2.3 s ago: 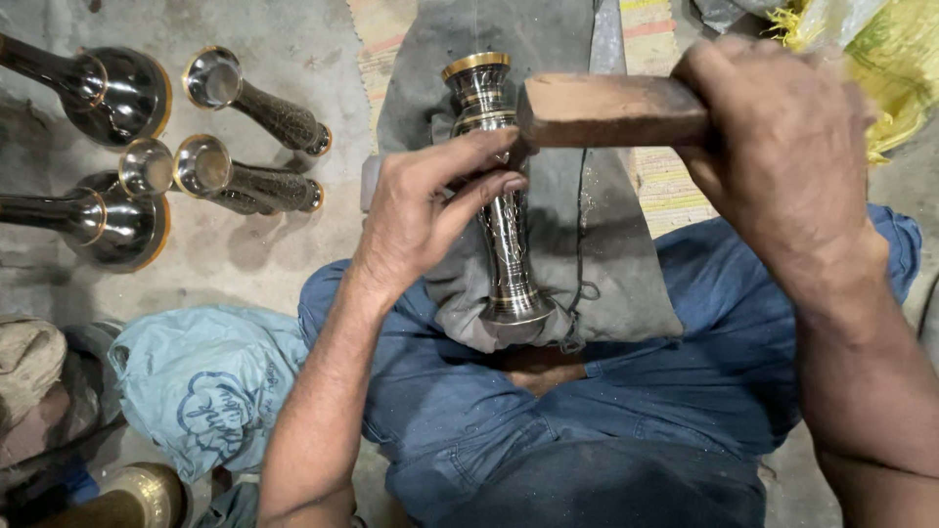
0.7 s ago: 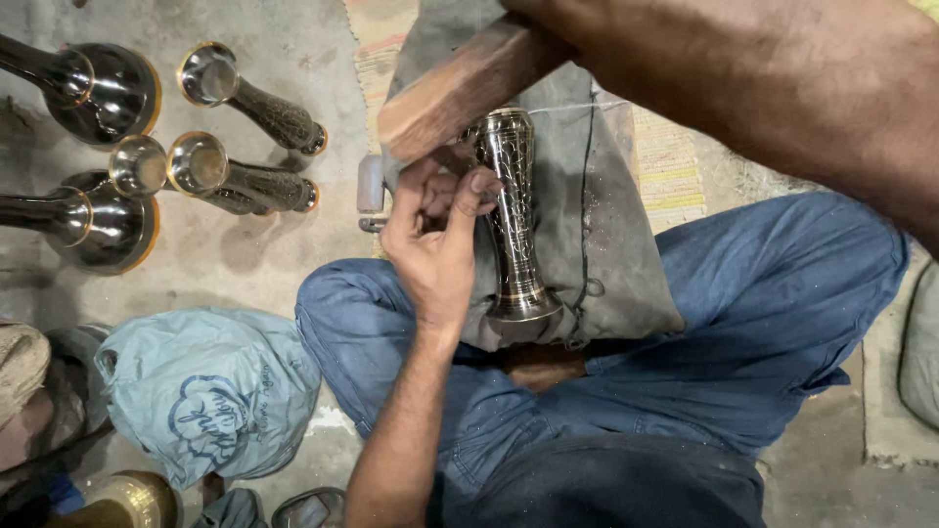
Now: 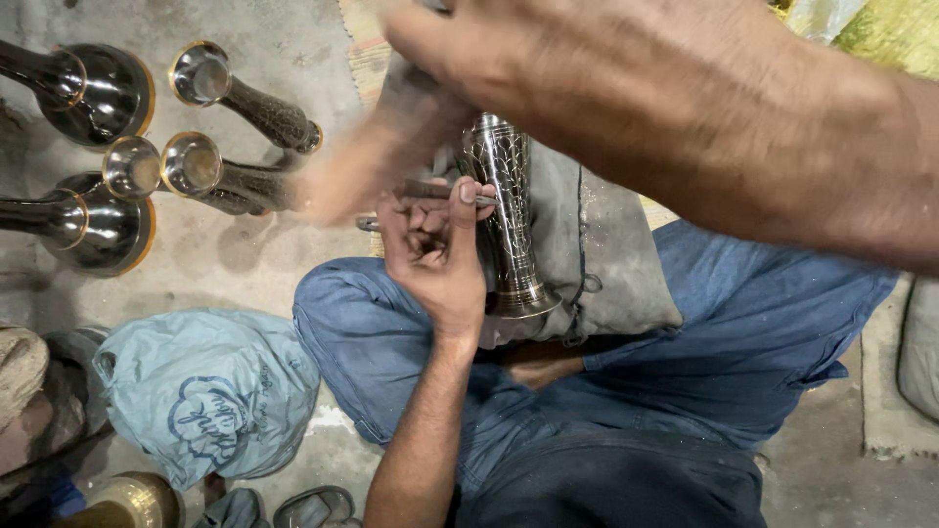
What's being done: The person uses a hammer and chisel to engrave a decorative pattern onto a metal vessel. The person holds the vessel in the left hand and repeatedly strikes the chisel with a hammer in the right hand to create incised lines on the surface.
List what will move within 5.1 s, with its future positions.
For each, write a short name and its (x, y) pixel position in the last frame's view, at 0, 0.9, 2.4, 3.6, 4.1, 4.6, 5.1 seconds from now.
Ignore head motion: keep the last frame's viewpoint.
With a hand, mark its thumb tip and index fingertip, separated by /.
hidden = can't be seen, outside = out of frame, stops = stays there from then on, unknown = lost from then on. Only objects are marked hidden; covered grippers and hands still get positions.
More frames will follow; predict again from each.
wooden block mallet: (396, 132) (638, 109) (626, 59) (521, 91) (521, 88) (495, 88) (516, 74)
small metal chisel: (440, 192) (509, 130) (499, 149) (426, 211) (418, 227) (474, 264) (457, 249)
left hand: (463, 191)/(434, 182) (515, 167)/(510, 116) (503, 177)/(494, 130) (441, 208)/(420, 192) (444, 224)/(425, 206) (490, 267)/(478, 253) (474, 253)/(465, 231)
right hand: (559, 30)/(460, 2) (629, 111)/(664, 89) (642, 98)/(662, 59) (512, 140)/(513, 55) (498, 156)/(500, 53) (463, 156)/(483, 31) (479, 136)/(485, 39)

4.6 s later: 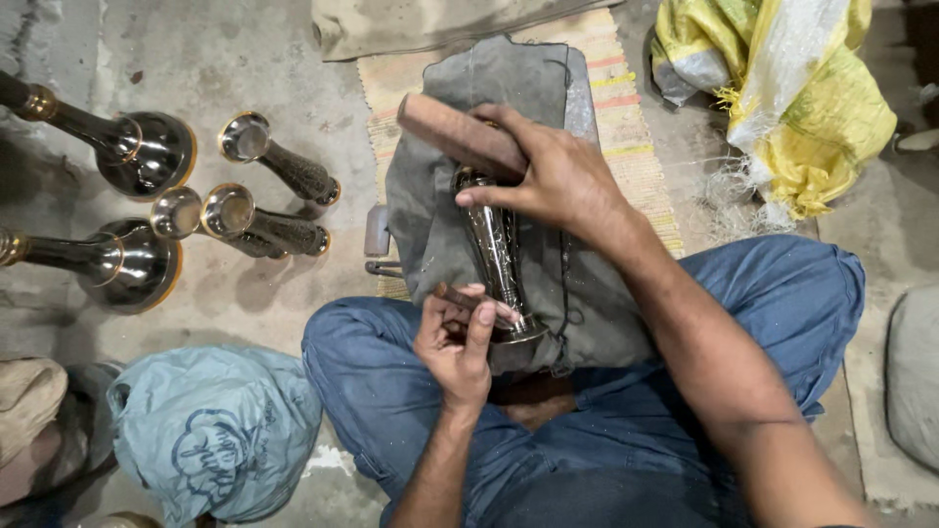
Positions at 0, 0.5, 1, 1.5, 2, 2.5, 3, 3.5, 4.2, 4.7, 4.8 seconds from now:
wooden block mallet: (491, 151) (509, 140) (500, 137) (513, 146) (503, 132) (518, 152) (600, 162) (671, 202) (649, 211) (717, 238) (650, 258)
small metal chisel: (472, 304) (457, 289) (463, 297) (446, 248) (449, 232) (461, 232) (481, 226) (541, 230) (528, 232) (547, 258) (544, 264)
left hand: (486, 306)/(476, 294) (472, 293)/(464, 273) (476, 298)/(467, 281) (463, 253)/(450, 234) (478, 240)/(450, 225) (485, 242)/(457, 236) (510, 234)/(490, 201) (540, 256)/(544, 211) (527, 254)/(537, 208) (534, 274)/(561, 244) (534, 276)/(559, 248)
right hand: (464, 207)/(482, 106) (477, 190)/(484, 112) (470, 197)/(484, 112) (479, 194)/(492, 112) (494, 184)/(505, 110) (554, 155)/(563, 120) (609, 168)/(618, 135) (629, 221)/(654, 210) (634, 224)/(656, 195) (651, 210)/(683, 207) (654, 211)/(697, 208)

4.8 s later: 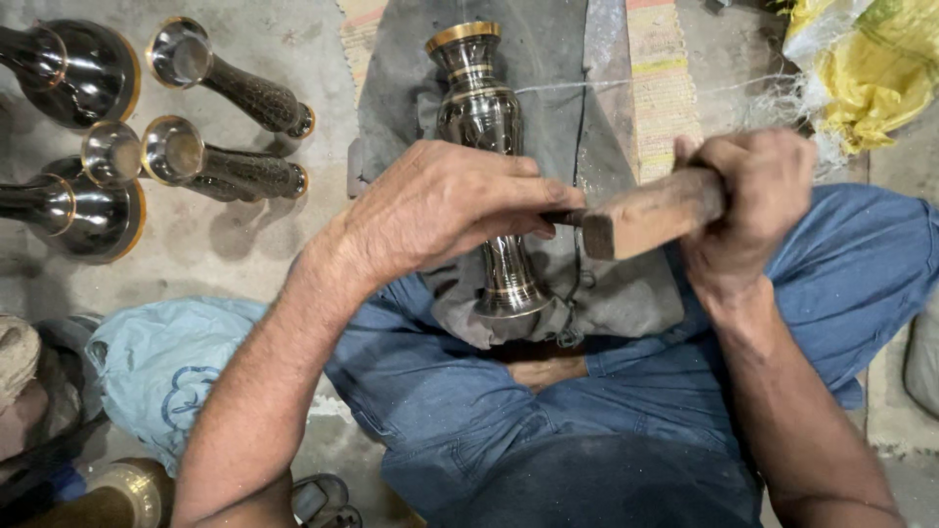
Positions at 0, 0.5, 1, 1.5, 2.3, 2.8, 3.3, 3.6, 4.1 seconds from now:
wooden block mallet: (678, 205) (698, 160) (632, 120) (525, 88) (495, 68) (653, 97) (683, 169) (692, 172) (742, 193)
small metal chisel: (555, 217) (542, 187) (497, 172) (449, 176) (461, 157) (520, 152) (567, 190) (542, 176) (552, 208)
left hand: (541, 231)/(574, 198) (529, 213)/(544, 162) (499, 199)/(497, 154) (467, 180)/(446, 163) (488, 178)/(454, 169) (533, 182)/(516, 125) (546, 222)/(564, 174) (534, 208)/(551, 156) (531, 226)/(561, 189)
right hand: (687, 147)/(745, 145) (687, 154)/(709, 139) (661, 135)/(693, 95) (583, 70)/(585, 31) (614, 50)/(614, 23) (660, 113)/(696, 81) (656, 147)/(685, 144) (665, 151)/(688, 150) (668, 146)/(703, 151)

